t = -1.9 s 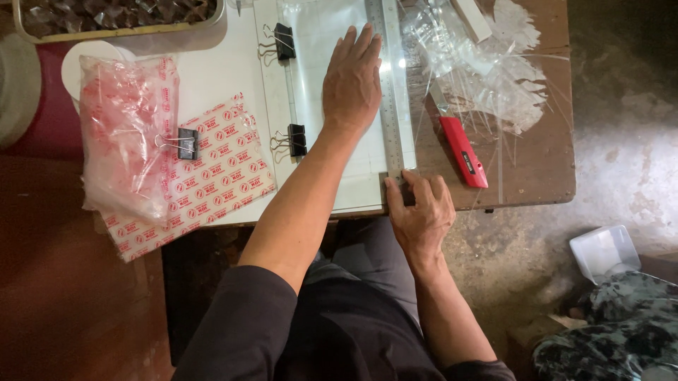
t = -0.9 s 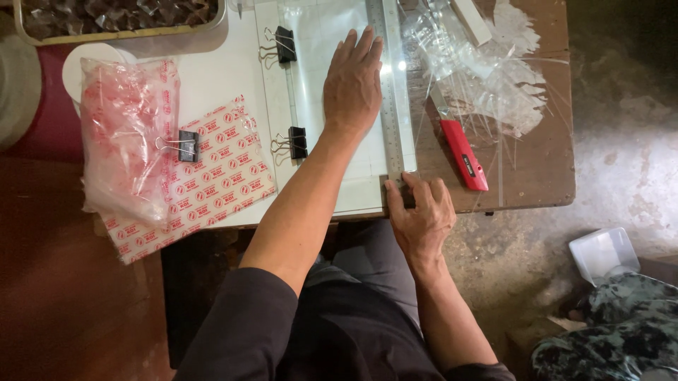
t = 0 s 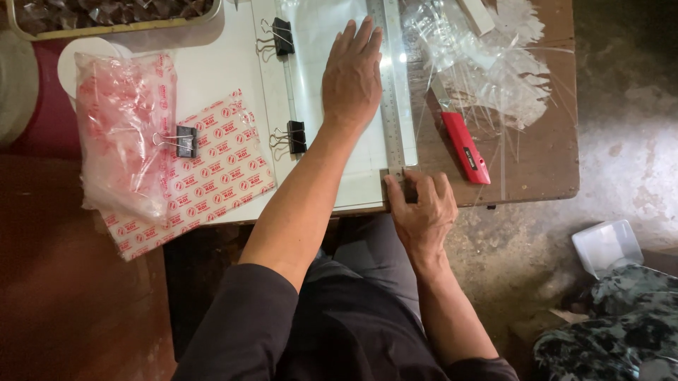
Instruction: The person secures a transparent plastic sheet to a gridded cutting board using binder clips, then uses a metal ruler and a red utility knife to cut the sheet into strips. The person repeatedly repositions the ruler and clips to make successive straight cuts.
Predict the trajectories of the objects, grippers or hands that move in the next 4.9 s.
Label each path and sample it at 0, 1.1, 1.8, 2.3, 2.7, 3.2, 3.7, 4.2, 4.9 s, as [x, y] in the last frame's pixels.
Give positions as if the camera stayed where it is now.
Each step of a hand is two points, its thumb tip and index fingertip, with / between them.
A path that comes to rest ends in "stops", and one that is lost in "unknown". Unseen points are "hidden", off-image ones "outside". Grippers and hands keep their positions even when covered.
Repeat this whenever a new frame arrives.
red utility knife: [459, 133] [459, 133] [459, 133] [459, 133] [459, 133] [459, 133] [459, 133] [455, 109] [399, 21]
left hand: [373, 55]/[377, 30] [373, 56]/[377, 29] [373, 54]/[376, 31] [373, 54]/[379, 32] [396, 108]/[375, 36] [394, 116]/[368, 53] [395, 118]/[365, 66] [393, 120]/[366, 47] [395, 116]/[375, 27]
right hand: [390, 174]/[406, 177] [392, 174]/[404, 173] [392, 174]/[402, 175] [392, 175]/[404, 175] [392, 175]/[405, 176] [393, 174]/[405, 173] [415, 163]/[424, 160] [447, 116]/[462, 105] [407, 40]/[403, 4]

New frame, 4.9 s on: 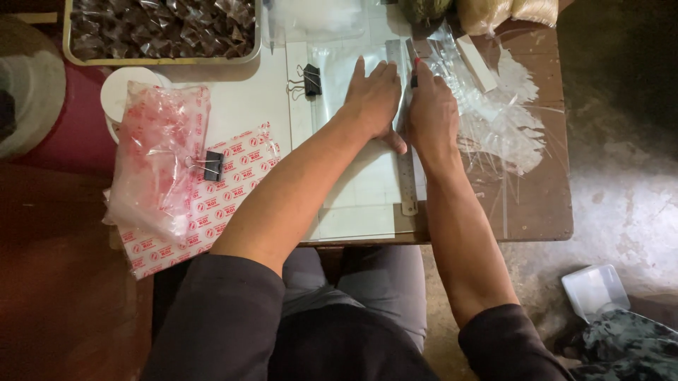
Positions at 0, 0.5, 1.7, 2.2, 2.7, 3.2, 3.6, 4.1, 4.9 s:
red utility knife: [415, 76] [407, 73] [412, 124] [421, 202] [427, 246] [435, 193] [427, 154] [461, 146] [410, 70]
right hand: [423, 93]/[421, 63] [410, 85]/[411, 58] [418, 144]/[413, 122] [426, 232]/[426, 196] [424, 282]/[431, 245] [437, 213]/[443, 188] [430, 173]/[429, 144] [457, 166]/[465, 142] [411, 94]/[414, 60]

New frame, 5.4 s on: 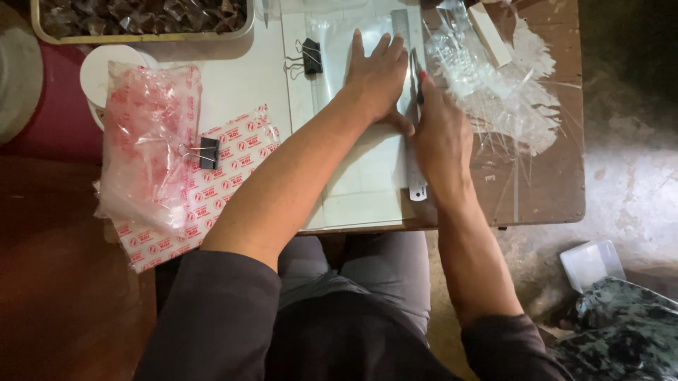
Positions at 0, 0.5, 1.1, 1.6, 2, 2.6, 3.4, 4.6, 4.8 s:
metal ruler: [409, 104] [410, 104] [410, 104] [409, 105] [409, 107] [410, 109] [405, 111] [398, 113] [382, 110]
red utility knife: [422, 81] [467, 115] [494, 109] [497, 85] [500, 96] stops
left hand: [415, 139]/[402, 50] [416, 138]/[402, 54] [415, 139]/[402, 51] [413, 139]/[403, 53] [415, 139]/[403, 52] [396, 118]/[375, 78] [370, 130]/[362, 85] [371, 137]/[352, 101] [370, 135]/[357, 91]
right hand: [421, 121]/[424, 76] [461, 138]/[457, 121] [478, 133]/[471, 107] [487, 124]/[484, 88] [421, 169]/[416, 136] [414, 175]/[411, 139] [392, 174]/[406, 140] [414, 186]/[419, 166] [400, 183]/[404, 165]

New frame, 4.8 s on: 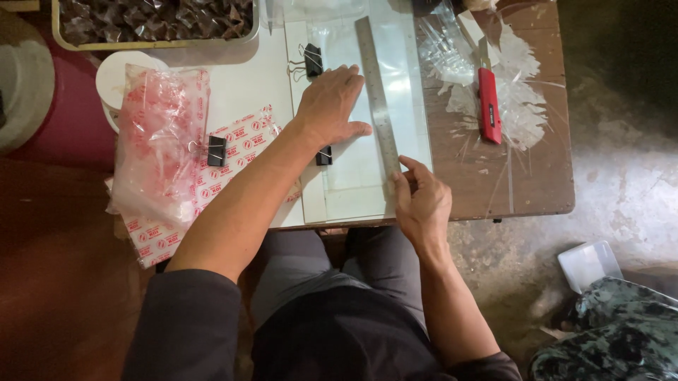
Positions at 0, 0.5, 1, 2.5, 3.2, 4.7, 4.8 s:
left hand: [369, 133]/[356, 91] [370, 134]/[366, 84] stops
right hand: [399, 174]/[402, 159] [382, 181]/[392, 164] [380, 196]/[396, 181] stops

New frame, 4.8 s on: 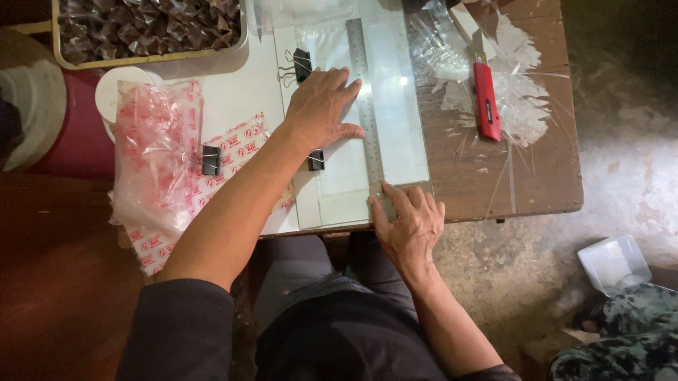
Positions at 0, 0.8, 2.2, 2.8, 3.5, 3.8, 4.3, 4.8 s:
left hand: [363, 138]/[357, 84] [361, 137]/[356, 85] [363, 138]/[357, 83] [363, 138]/[357, 82] [364, 136]/[358, 82] [372, 147]/[350, 91] [374, 155]/[352, 103] [374, 157]/[349, 97]
right hand: [374, 197]/[384, 186] [371, 200]/[395, 206] [373, 197]/[384, 192] [373, 197]/[385, 192] [372, 197]/[384, 191] [371, 196]/[384, 192] [372, 196]/[382, 192] [397, 164]/[411, 162]

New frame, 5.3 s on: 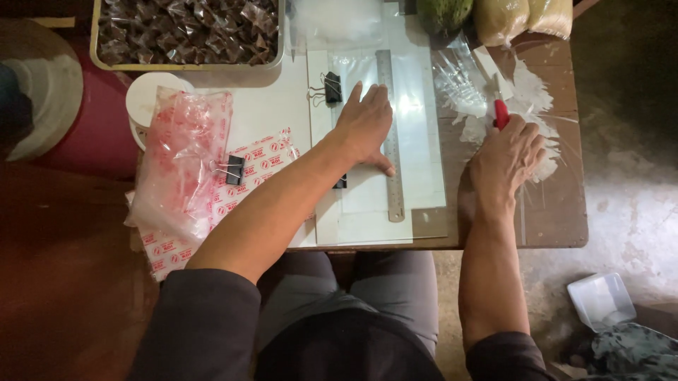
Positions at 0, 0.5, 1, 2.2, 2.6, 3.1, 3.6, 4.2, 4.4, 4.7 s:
red utility knife: [501, 114] [405, 88] [395, 78] [397, 136] [402, 201] [412, 246] [458, 173] [421, 121] [417, 119] [416, 119]
right hand: [494, 137]/[509, 123] [410, 112]/[407, 85] [400, 101]/[401, 71] [407, 163]/[400, 133] [415, 240]/[408, 200] [418, 291]/[420, 255] [461, 207]/[452, 167] [425, 155]/[409, 129] [421, 154]/[405, 129] [420, 155]/[404, 131]

